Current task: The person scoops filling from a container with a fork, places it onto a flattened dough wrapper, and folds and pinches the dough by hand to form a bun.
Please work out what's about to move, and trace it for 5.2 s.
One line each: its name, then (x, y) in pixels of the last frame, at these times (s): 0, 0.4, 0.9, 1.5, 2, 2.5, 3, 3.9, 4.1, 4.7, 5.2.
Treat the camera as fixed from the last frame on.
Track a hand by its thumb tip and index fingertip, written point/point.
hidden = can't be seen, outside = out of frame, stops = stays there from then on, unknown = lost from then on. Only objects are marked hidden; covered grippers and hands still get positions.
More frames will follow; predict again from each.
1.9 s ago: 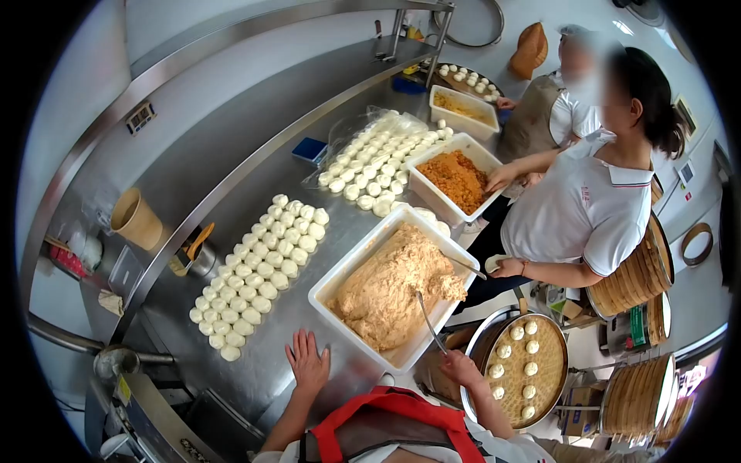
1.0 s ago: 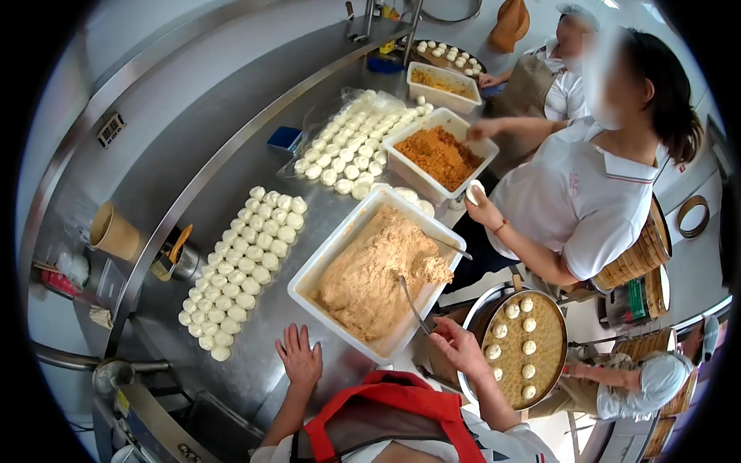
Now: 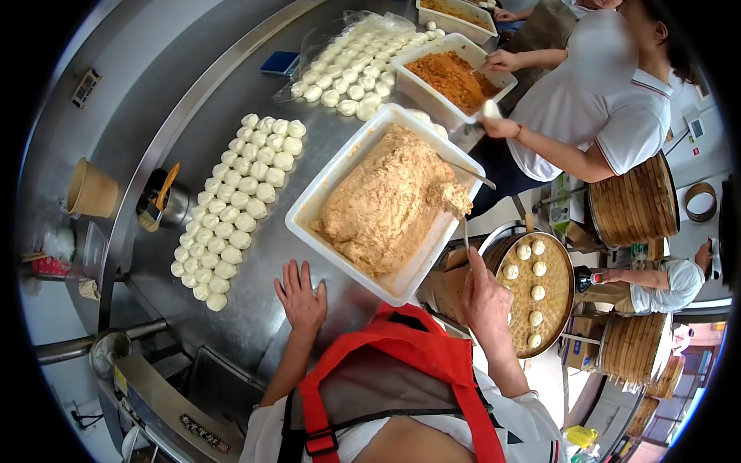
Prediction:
metal fork: (465, 235) (467, 229) (455, 233) (436, 243) (439, 242) (430, 226) (429, 220) (433, 219) (436, 222) (428, 208) (422, 191)
right hand: (467, 281)/(477, 249) (465, 267)/(471, 239) (463, 258)/(463, 238) (452, 268)/(448, 250) (456, 265)/(450, 246) (451, 252)/(443, 231) (447, 241)/(440, 226) (451, 241)/(442, 225) (460, 252)/(450, 231) (450, 236)/(439, 214) (444, 216)/(434, 199)

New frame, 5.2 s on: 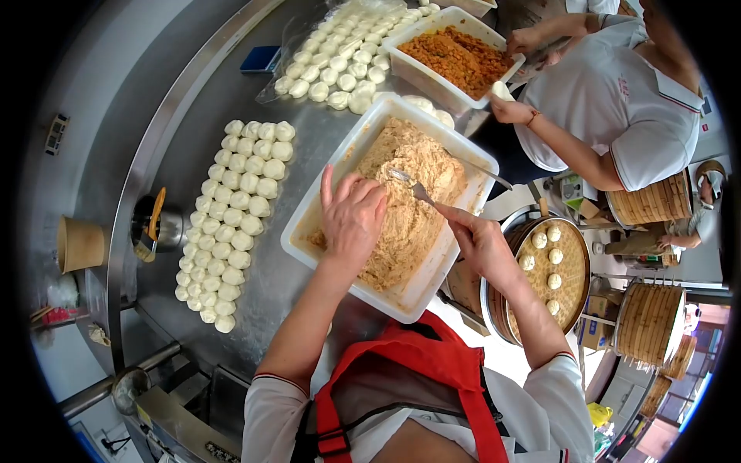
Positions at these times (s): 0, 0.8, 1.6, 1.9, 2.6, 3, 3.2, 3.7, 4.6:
metal fork: (430, 200) (452, 202) (433, 213) (430, 221) (430, 235) (442, 233) (419, 233) (423, 250) (414, 230)
left hand: (382, 199)/(383, 191) (378, 205)/(378, 190) (378, 204)/(382, 189) (374, 207)/(382, 193) (373, 209)/(380, 197) (370, 207)/(374, 197) (370, 206)/(374, 198) (372, 202)/(374, 196) (364, 213)/(367, 210)
right hand: (456, 228)/(443, 209) (477, 222)/(465, 205) (459, 236)/(444, 216) (457, 245)/(441, 222) (455, 258)/(440, 237) (470, 261)/(454, 238) (449, 262)/(428, 237) (455, 277)/(434, 251) (445, 257)/(418, 224)

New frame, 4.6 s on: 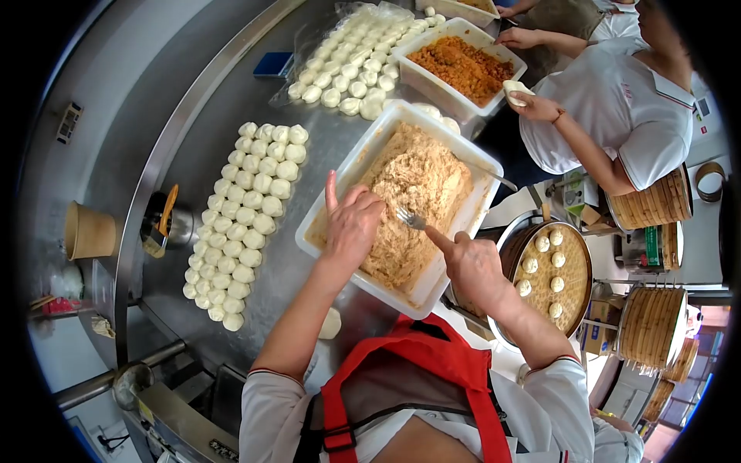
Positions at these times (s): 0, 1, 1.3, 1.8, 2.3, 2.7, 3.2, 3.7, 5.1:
metal fork: (425, 227) (436, 248) (451, 226) (416, 199) (425, 205) (447, 189) (444, 196) (448, 204) (436, 196)
left hand: (377, 211)/(381, 208) (393, 225)/(400, 218) (395, 223)/(400, 213) (388, 221)/(390, 211) (385, 223)/(389, 213) (383, 213)/(384, 204) (400, 195)/(401, 172) (402, 186)/(402, 178) (393, 202)/(392, 180)
right hand: (455, 253)/(429, 222) (460, 266)/(445, 250) (476, 251)/(463, 229) (440, 212)/(422, 198) (454, 223)/(431, 203) (472, 205)/(454, 188) (464, 210)/(450, 197) (473, 219)/(454, 204) (463, 212)/(441, 193)

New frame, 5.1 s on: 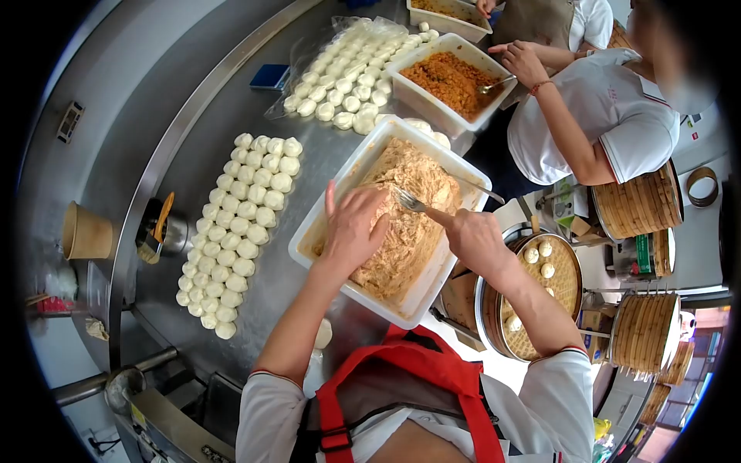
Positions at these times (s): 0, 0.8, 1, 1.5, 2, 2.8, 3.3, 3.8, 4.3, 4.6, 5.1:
metal fork: (425, 210) (444, 249) (436, 246) (448, 246) (455, 229) (452, 257) (447, 255) (432, 267) (427, 262) stops
flattened dough wrapper: (321, 333) (321, 333) hidden hidden hidden (308, 333) (328, 323) (346, 277) (355, 252) (359, 244) (351, 256)
left hand: (384, 215)/(383, 194) (310, 303)/(293, 282) (325, 307)/(304, 286) (327, 309)/(305, 289) (327, 309)/(304, 289) (299, 328)/(294, 323) (320, 312)/(323, 300) (341, 266)/(341, 254) (353, 238)/(351, 230) (355, 228)/(357, 221) (337, 242)/(346, 234)
right hand: (452, 225)/(430, 206) (465, 268)/(457, 253) (454, 263)/(445, 248) (463, 262)/(465, 244) (478, 260)/(470, 241) (474, 286)/(467, 265) (471, 285)/(463, 261) (452, 285)/(447, 271) (439, 278)/(437, 266) (445, 280)/(439, 270) (444, 271)/(437, 264)

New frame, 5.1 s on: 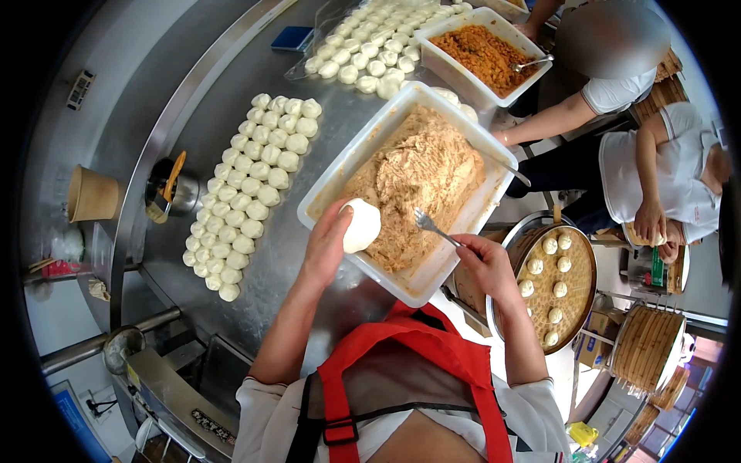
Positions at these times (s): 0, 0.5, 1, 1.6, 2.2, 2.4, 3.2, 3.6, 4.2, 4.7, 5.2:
metal fork: (442, 234) (441, 227) (440, 217) (436, 217) (446, 224) (461, 219) (451, 220) (448, 220) (438, 217) (443, 216) (442, 245)
flattened dough wrapper: (360, 225) (353, 210) (362, 175) (377, 177) (375, 191) (375, 200) (382, 205) (380, 209) (373, 209) (360, 213) (374, 221)
left hand: (347, 208)/(359, 200) (343, 192)/(351, 185) (359, 158)/(363, 154) (403, 197)/(384, 155) (390, 198)/(383, 166) (378, 196)/(374, 167) (383, 206)/(385, 175) (383, 210)/(386, 180) (375, 206)/(371, 181) (361, 213)/(361, 186) (362, 209)/(379, 189)
right hand: (459, 251)/(452, 242) (457, 247)/(453, 236) (458, 235)/(455, 221) (460, 243)/(454, 225) (477, 253)/(467, 231) (487, 248)/(481, 228) (477, 250)/(469, 227) (474, 251)/(467, 229) (463, 245)/(455, 226) (463, 237)/(459, 222) (482, 271)/(468, 250)

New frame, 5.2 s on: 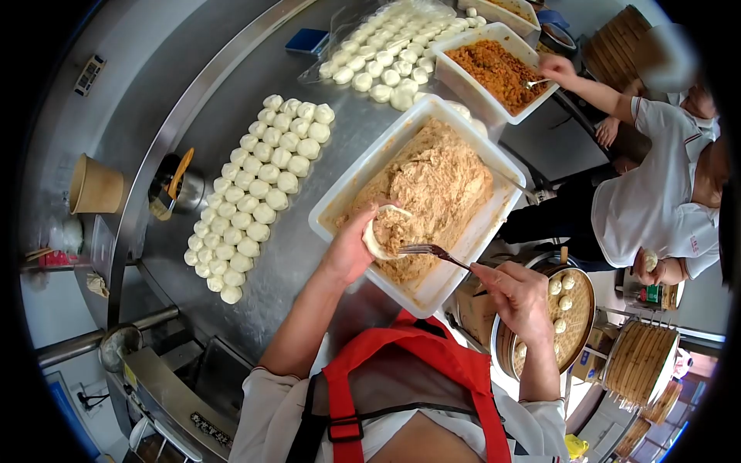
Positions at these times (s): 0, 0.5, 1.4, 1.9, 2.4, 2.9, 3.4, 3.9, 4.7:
metal fork: (455, 260) (457, 249) (459, 251) (457, 258) (474, 240) (458, 240) (461, 249) (457, 253) (457, 227)
left hand: (377, 221)/(394, 202) (387, 228)/(403, 204) (401, 239)/(398, 201) (399, 245)/(403, 204) (396, 242)/(396, 198) (400, 237)/(397, 204) stops
right hand: (491, 286)/(481, 266) (494, 276)/(481, 255) (485, 275)/(477, 259) (482, 276)/(474, 263) (496, 264)/(492, 247) (493, 272)/(482, 248) (490, 274)/(480, 255) (488, 276)/(477, 258) (479, 254)/(469, 234)

